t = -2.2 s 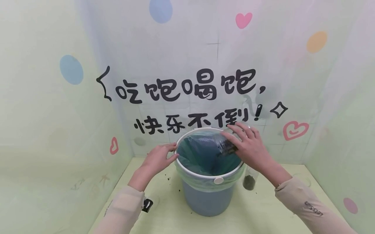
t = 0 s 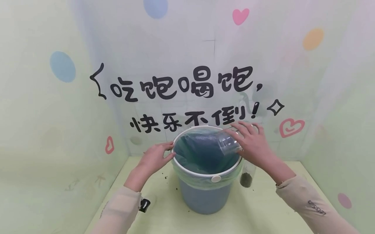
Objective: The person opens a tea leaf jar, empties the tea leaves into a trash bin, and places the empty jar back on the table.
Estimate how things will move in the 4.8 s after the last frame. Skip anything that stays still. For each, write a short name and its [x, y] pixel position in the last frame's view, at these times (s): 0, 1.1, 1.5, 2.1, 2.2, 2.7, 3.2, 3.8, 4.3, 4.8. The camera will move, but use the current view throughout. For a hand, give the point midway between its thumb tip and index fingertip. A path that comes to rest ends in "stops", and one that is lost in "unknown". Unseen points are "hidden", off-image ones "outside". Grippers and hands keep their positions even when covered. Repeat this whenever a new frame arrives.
wide clear jar: [232, 141] [269, 140] [274, 152] [272, 166] [272, 168] [268, 175] [269, 175] stops
right hand: [225, 141] [265, 140] [271, 149] [269, 166] [269, 167] [267, 175] [268, 177] [272, 179] [274, 174] [266, 163]

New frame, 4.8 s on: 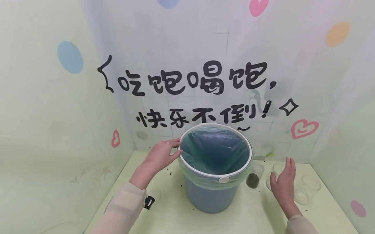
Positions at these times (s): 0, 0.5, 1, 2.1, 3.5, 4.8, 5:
right hand: [275, 165] [263, 162] [257, 163] [252, 170] [251, 170] [251, 173] [251, 175]

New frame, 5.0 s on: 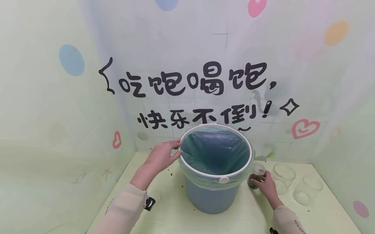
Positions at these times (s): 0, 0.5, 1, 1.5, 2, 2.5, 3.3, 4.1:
narrow clear tea jar: [256, 176] [256, 176] [257, 176] [258, 176] [258, 175] [258, 174] [259, 170] [262, 165]
small clear jar lid: [259, 168] [259, 168] [260, 168] [261, 167] [261, 167] [261, 165] [263, 161] [266, 155]
right hand: [252, 175] [251, 178] [252, 178] [252, 177] [252, 177] [252, 175] [252, 172] [255, 165]

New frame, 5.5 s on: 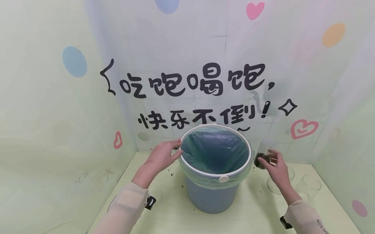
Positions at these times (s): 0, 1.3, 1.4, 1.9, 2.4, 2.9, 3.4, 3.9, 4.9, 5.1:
narrow clear tea jar: [264, 154] [261, 139] [261, 138] [253, 128] [228, 132] [225, 138] [225, 141] [224, 142] stops
small clear jar lid: [268, 143] [264, 126] [263, 124] [252, 113] [220, 124] [216, 132] [213, 136] [213, 138] stops
right hand: [259, 153] [254, 137] [253, 135] [245, 127] [221, 137] [217, 144] [217, 144] [218, 145] stops

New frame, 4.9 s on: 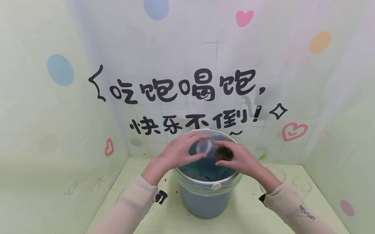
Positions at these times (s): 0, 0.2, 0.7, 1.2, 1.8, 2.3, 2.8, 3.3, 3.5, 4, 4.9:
narrow clear tea jar: [216, 150] [215, 150] [215, 152] [216, 152] [217, 151] [222, 152] stops
small clear jar lid: [204, 147] [204, 147] [204, 150] [204, 148] [194, 144] [168, 140] [147, 148] [137, 159] [133, 167] [133, 181] [138, 194]
left hand: [203, 146] [203, 146] [202, 150] [202, 148] [190, 144] [167, 141] [147, 146] [136, 158] [132, 166] [130, 180] [134, 192]
right hand: [209, 153] [209, 154] [209, 155] [210, 155] [211, 154] [217, 154] [218, 154] unknown

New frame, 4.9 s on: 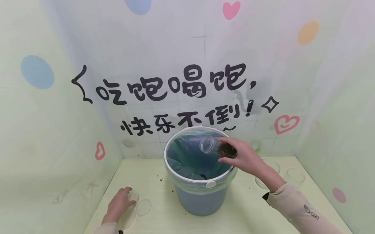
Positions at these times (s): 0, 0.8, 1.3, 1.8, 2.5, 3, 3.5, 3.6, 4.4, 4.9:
narrow clear tea jar: [218, 148] [218, 147] [219, 148] [219, 148] [218, 148] [218, 148] [219, 147] [220, 146] [222, 140] [222, 139]
left hand: [128, 195] [129, 199] [127, 194] [130, 184] [142, 162] [153, 152] [160, 151] stops

